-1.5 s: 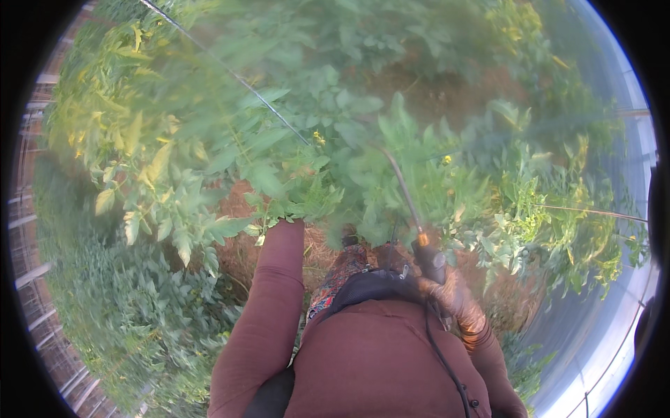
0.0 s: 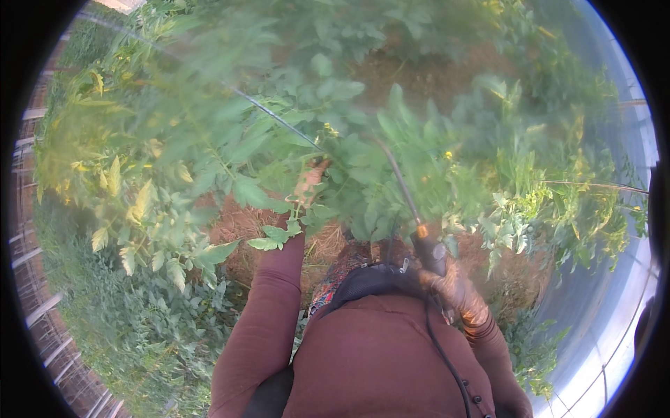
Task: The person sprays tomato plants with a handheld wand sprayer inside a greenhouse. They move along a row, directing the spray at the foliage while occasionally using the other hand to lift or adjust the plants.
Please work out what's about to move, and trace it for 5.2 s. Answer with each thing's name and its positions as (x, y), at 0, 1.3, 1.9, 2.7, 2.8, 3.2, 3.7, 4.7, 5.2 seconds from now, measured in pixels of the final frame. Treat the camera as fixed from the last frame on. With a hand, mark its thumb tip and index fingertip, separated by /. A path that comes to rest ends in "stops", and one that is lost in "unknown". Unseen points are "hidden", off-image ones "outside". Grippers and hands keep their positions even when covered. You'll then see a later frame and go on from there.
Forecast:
handheld spray wand with black grip: (422, 232) (388, 207) (397, 232) (352, 199) (348, 197) (345, 208) (337, 204) (314, 286) (300, 284)
left hand: (330, 158)/(321, 164) (311, 172)/(309, 165) (301, 217)/(295, 209) (242, 175)/(251, 155) (242, 166)/(251, 147) (238, 151)/(250, 131) (241, 166)/(259, 145) (140, 167)/(138, 156) (151, 138)/(148, 133)
right hand: (420, 274)/(420, 256) (393, 249)/(399, 240) (406, 270)/(410, 253) (363, 228)/(375, 220) (358, 227)/(373, 221) (353, 237)/(368, 232) (346, 235)/(360, 228) (322, 344)/(328, 297) (307, 347)/(308, 287)

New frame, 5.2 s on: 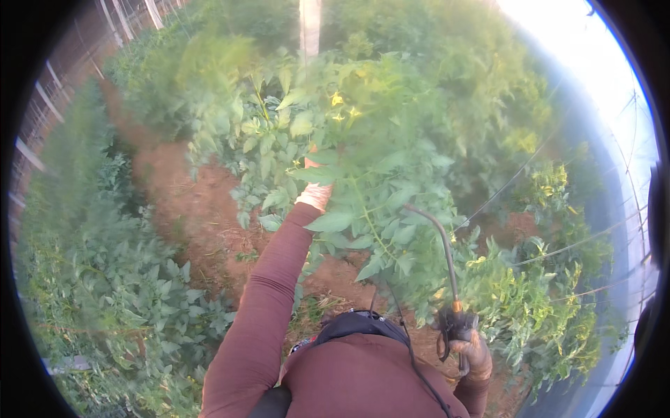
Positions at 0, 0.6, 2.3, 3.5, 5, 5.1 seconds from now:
handheld spray wand with black grip: (456, 308) (456, 281) (455, 239) (450, 259) (455, 220) (455, 219)
left hand: (341, 157)/(338, 151) (322, 174)/(322, 167) (276, 199)/(276, 183) (361, 189)/(362, 178) (392, 141)/(386, 133) (392, 142)/(386, 134)
right hand: (454, 349)/(442, 320) (454, 320)/(444, 297) (444, 277)/(440, 274) (444, 288)/(439, 280) (446, 251)/(440, 255) (447, 250)/(441, 255)

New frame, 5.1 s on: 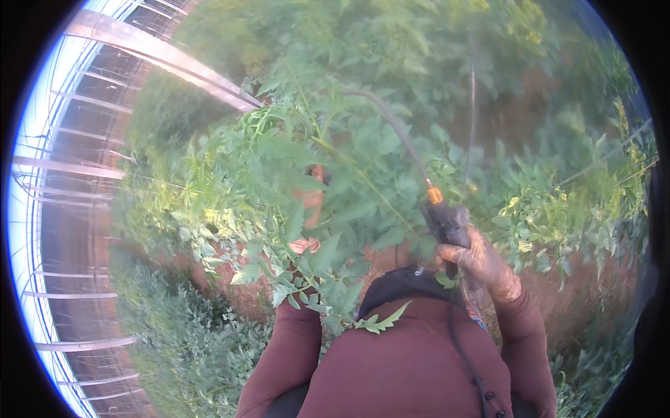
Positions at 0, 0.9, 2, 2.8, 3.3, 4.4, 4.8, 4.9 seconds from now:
handheld spray wand with black grip: (435, 199) (424, 200) (434, 277) (362, 101) (375, 128) (467, 268) (399, 402) (326, 372)
left hand: (318, 159)/(311, 151) (243, 150)/(250, 149) (284, 180)/(299, 169) (299, 239)/(311, 229) (312, 225)/(325, 215) (304, 278)/(297, 271) (307, 279)/(300, 270) (307, 282)/(306, 272)
right hand: (441, 251)/(442, 252) (435, 252)/(437, 254) (442, 324)/(414, 280) (361, 122)/(356, 124) (367, 155)/(352, 152) (453, 312)/(456, 271) outside/(395, 374) (327, 404)/(324, 366)

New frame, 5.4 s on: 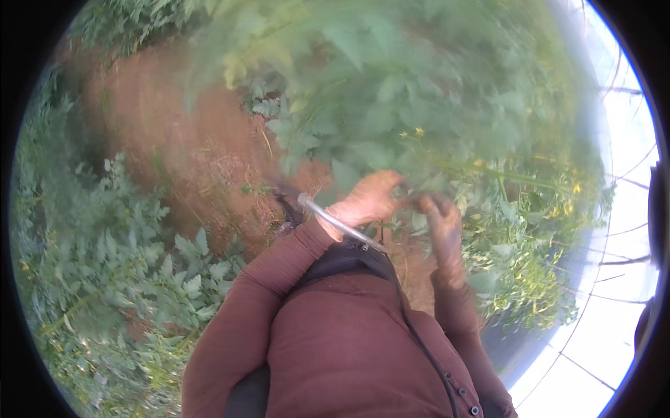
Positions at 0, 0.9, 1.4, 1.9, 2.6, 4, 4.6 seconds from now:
handheld spray wand with black grip: (291, 199) (273, 189) (310, 101) (349, 115) (353, 111) (366, 101) (363, 97)
left hand: (408, 202)/(405, 185) (398, 181)/(400, 169) (436, 89)/(445, 94) (430, 93)/(419, 95) (421, 123)/(418, 103) (418, 115)/(424, 97) (427, 112)/(429, 93)
right hand: (421, 199)/(414, 196) (437, 193)/(436, 188) (467, 174)/(481, 162) (467, 168)/(476, 161) (467, 182)/(459, 176) (411, 136)/(412, 130) (445, 212)/(447, 204)

